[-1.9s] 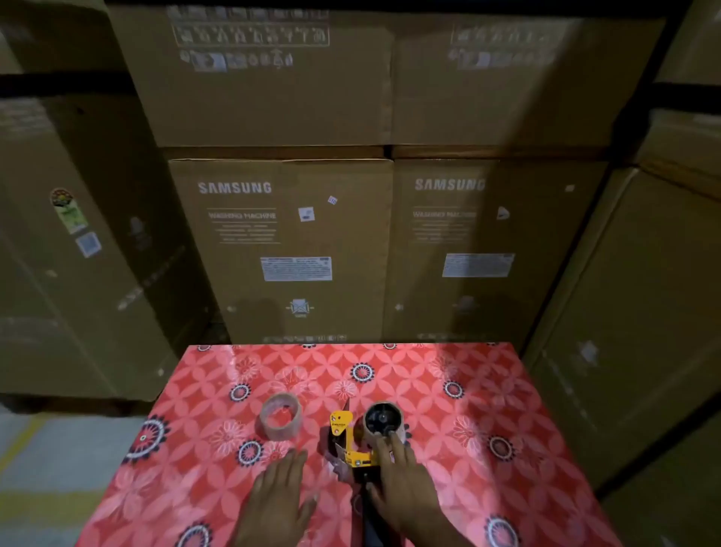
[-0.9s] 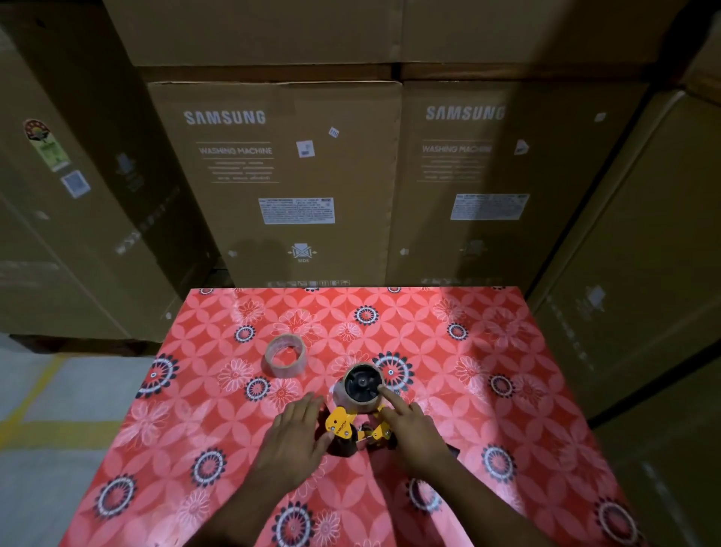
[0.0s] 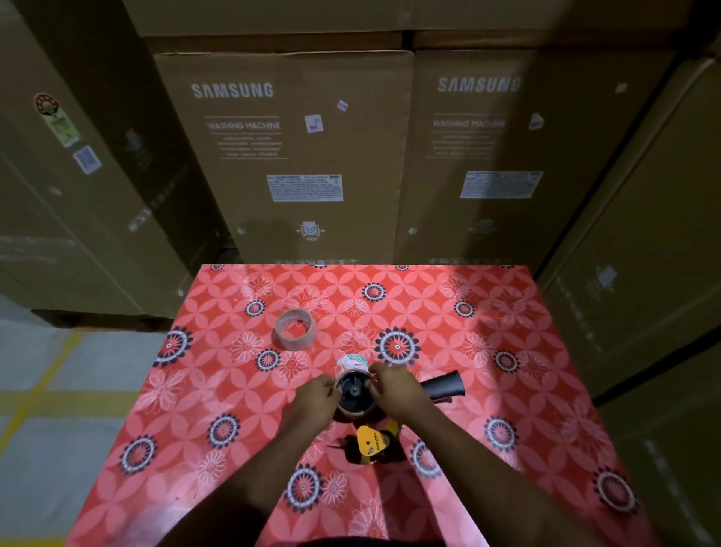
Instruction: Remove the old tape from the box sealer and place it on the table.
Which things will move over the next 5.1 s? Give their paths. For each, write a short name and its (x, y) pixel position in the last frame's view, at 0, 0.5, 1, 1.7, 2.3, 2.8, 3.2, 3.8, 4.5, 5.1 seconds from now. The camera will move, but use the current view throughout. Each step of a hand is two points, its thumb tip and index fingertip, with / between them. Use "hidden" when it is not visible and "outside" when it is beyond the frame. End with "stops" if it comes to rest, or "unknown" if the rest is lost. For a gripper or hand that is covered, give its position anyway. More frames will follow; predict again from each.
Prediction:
yellow and black tape dispenser: (385, 420) (379, 422) (382, 437) (378, 441) stops
left hand: (338, 388)/(336, 382) (335, 393)/(335, 395) (328, 389)/(334, 394) (316, 369)/(357, 389) (309, 371)/(351, 384) (311, 371)/(356, 387) (312, 371)/(352, 391) (316, 370)/(352, 393) stops
right hand: (372, 378)/(375, 373) (379, 387)/(380, 387) (376, 421)/(383, 391) (387, 388)/(386, 394) (384, 391)/(383, 389) (381, 392)/(380, 378) (381, 396)/(378, 382) (381, 400)/(379, 376) (387, 389)/(383, 377) (384, 394)/(380, 378)

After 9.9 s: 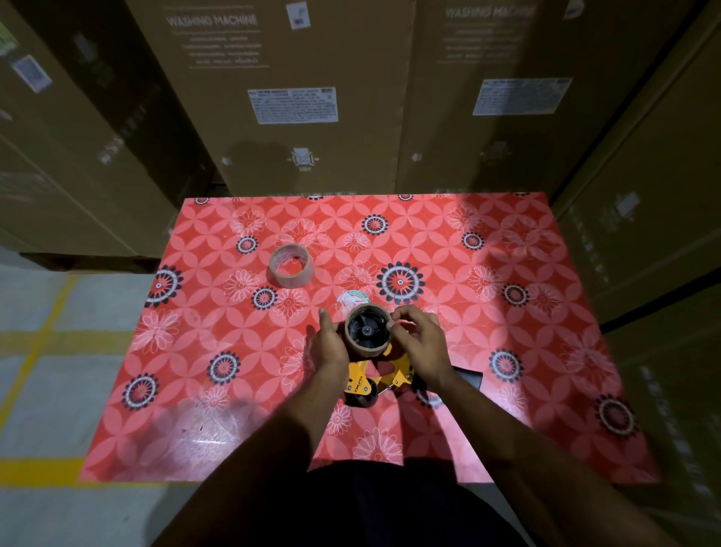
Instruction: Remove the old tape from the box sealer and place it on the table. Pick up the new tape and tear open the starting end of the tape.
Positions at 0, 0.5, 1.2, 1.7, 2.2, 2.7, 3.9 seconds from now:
yellow and black tape dispenser: (385, 373) (385, 370) (386, 368) (385, 369) (387, 370) (395, 360) (362, 334)
nearly empty tape roll: (368, 330) (369, 327) (372, 324) (372, 323) (375, 323) (421, 290) (433, 284)
left hand: (312, 310)/(343, 329) (315, 310)/(342, 328) (318, 310)/(329, 332) (323, 302)/(340, 322) (322, 303)/(344, 320) (343, 312)/(346, 318) (341, 332)/(337, 303)
right hand: (386, 325)/(390, 320) (386, 318)/(382, 306) (393, 316)/(395, 311) (393, 309)/(391, 299) (360, 348)/(380, 304) (404, 303)/(434, 290) (354, 339)/(370, 310)

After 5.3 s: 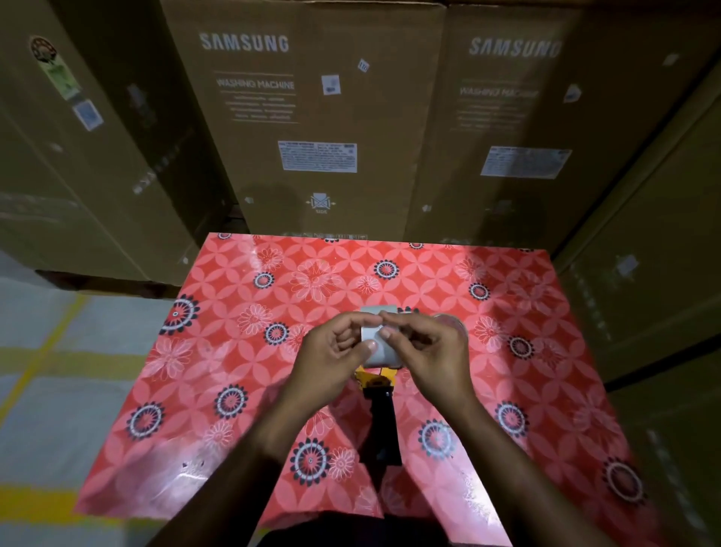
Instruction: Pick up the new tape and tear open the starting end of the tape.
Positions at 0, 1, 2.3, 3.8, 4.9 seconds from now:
clear tape roll: (380, 336) (385, 350) (385, 359) (371, 375) (406, 347)
left hand: (371, 346)/(380, 325) (380, 348)/(381, 330) (378, 359)/(381, 333) (341, 340)/(346, 346) (341, 332)/(345, 330)
right hand: (384, 328)/(383, 313) (395, 346)/(389, 330) (385, 365)/(385, 330) (374, 381)/(380, 384) (394, 377)/(420, 327)

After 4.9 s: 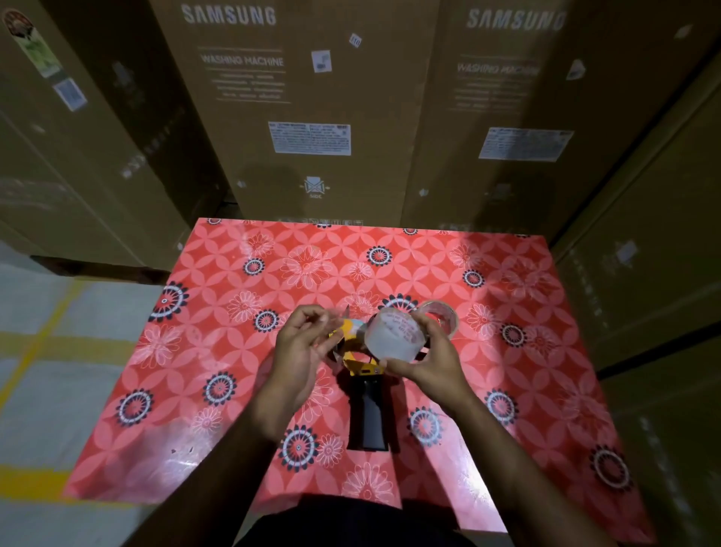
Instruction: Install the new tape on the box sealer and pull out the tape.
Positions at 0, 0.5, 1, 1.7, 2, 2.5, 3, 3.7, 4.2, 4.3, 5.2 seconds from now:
clear tape roll: (394, 336) (386, 320) (385, 322) (384, 323) (386, 326) stops
left hand: (327, 320)/(330, 318) (328, 336)/(328, 330) (349, 328)/(342, 311) (366, 323)/(369, 296) (368, 329)/(371, 301) (369, 332)/(370, 301) (345, 331)/(346, 302) (339, 354)/(342, 361) (397, 358)/(372, 331) (388, 352)/(373, 332) (369, 345)/(368, 323)
right hand: (381, 366)/(409, 315) (380, 350)/(390, 297) (376, 345)/(388, 297) (379, 348)/(388, 299) (376, 353)/(392, 304) (378, 332)/(390, 300) (381, 333)/(394, 300) (369, 414)/(384, 364) (371, 403)/(387, 391) stops

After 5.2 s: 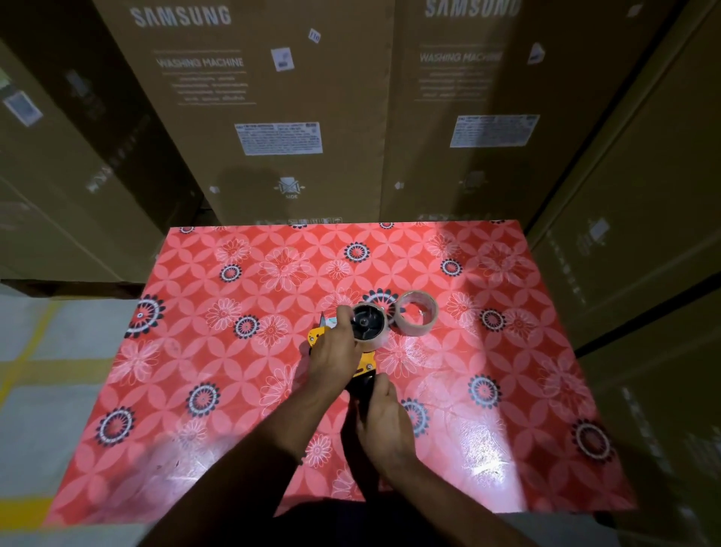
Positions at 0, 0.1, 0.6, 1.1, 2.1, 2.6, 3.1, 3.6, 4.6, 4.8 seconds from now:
yellow and black tape dispenser: (358, 362) (364, 360) (367, 358) (360, 360) (358, 360) (361, 360) (352, 357) (339, 350) (302, 361) (282, 360)
clear tape roll: (367, 326) (372, 325) (374, 321) (367, 321) (370, 322) (371, 323) (358, 318) (330, 292) (289, 312) (269, 312)
left hand: (350, 343)/(348, 320) (341, 343)/(343, 318) (314, 383)/(311, 346) (275, 387)/(273, 394) (258, 397)/(258, 399) (261, 411)/(263, 407) (248, 420)/(244, 413) (271, 362)/(307, 378) (225, 385)/(230, 381) (204, 375)/(208, 372)
right hand: (359, 396)/(371, 385) (365, 394)/(376, 383) (376, 390)/(387, 379) (370, 387)/(386, 354) (342, 366)/(362, 346) (389, 348)/(351, 395) (353, 354)/(364, 388) (345, 341)/(367, 378) (304, 361)/(329, 389) (285, 356)/(310, 384)

